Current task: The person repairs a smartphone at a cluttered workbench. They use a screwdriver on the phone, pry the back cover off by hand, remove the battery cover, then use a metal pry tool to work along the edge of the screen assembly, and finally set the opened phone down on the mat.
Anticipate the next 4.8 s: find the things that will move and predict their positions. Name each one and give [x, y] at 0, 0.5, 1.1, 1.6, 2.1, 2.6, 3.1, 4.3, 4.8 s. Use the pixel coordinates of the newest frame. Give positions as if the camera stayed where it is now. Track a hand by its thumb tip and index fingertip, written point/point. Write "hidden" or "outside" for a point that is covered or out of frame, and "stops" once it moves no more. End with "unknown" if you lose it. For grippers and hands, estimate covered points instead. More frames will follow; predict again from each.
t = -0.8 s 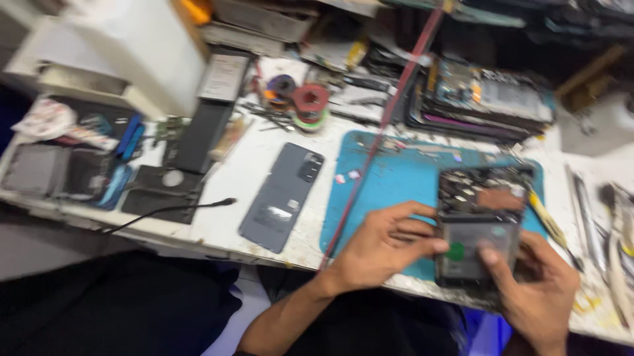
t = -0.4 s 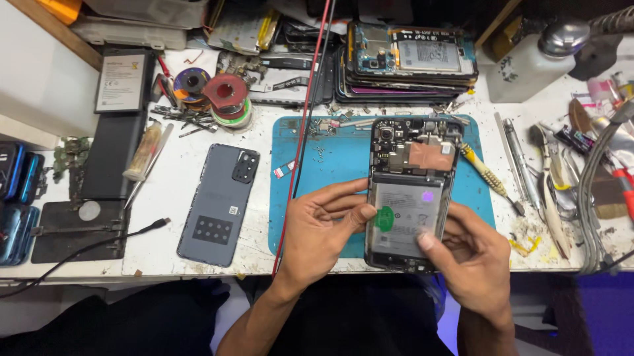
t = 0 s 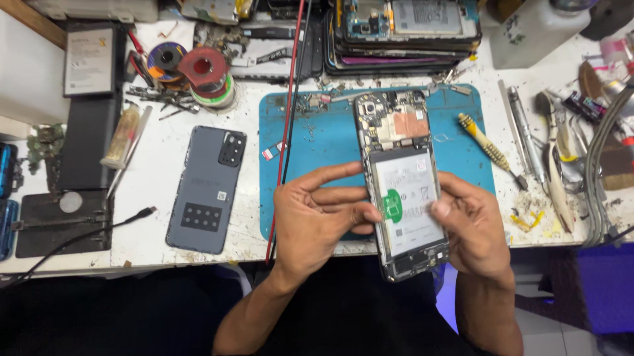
opened smartphone with exposed battery: [401, 184] [395, 178] [391, 167] [389, 169] [391, 174] [364, 190] [372, 183] [386, 175] [384, 182]
left hand: [371, 204]/[361, 163] [361, 194]/[353, 157] [363, 199]/[353, 167] [360, 200]/[352, 167] [349, 231]/[326, 207] [352, 229]/[334, 159] [359, 216]/[340, 154] [367, 211]/[349, 144] [364, 217]/[344, 154]
right hand: [437, 203]/[418, 175] [435, 202]/[415, 177] [376, 230]/[418, 153] [371, 232]/[413, 156] [396, 232]/[428, 128] [401, 224]/[382, 140] [407, 222]/[391, 153] [426, 213]/[423, 146] [421, 218]/[425, 155]

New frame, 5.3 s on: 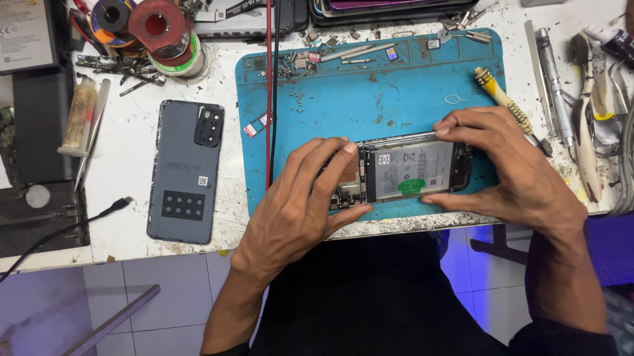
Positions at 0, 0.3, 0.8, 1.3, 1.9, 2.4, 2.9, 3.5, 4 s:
opened smartphone with exposed battery: [394, 171] [396, 171] [393, 162] [374, 167] stops
yellow-handled screwdriver: [507, 106] [507, 106] [507, 106] [507, 94] [522, 90] [517, 71] hidden hidden hidden
small metal SIM ejector pin: [454, 99] [454, 99] [454, 99] [454, 99] [454, 99] [431, 102] [422, 103] hidden hidden
left hand: [370, 210]/[348, 145] [371, 212]/[348, 146] [369, 210]/[337, 127] [353, 199]/[328, 120] [343, 197]/[320, 121] [339, 206]/[312, 132] [322, 211]/[294, 140] [322, 216]/[293, 146] [323, 218]/[295, 150]
right hand: [436, 208]/[445, 137] [436, 208]/[446, 139] [437, 204]/[442, 133] [509, 126]/[521, 105] [522, 109]/[530, 97] [438, 112]/[440, 94] [420, 115]/[425, 96] [435, 66]/[429, 54] [427, 73]/[423, 57]

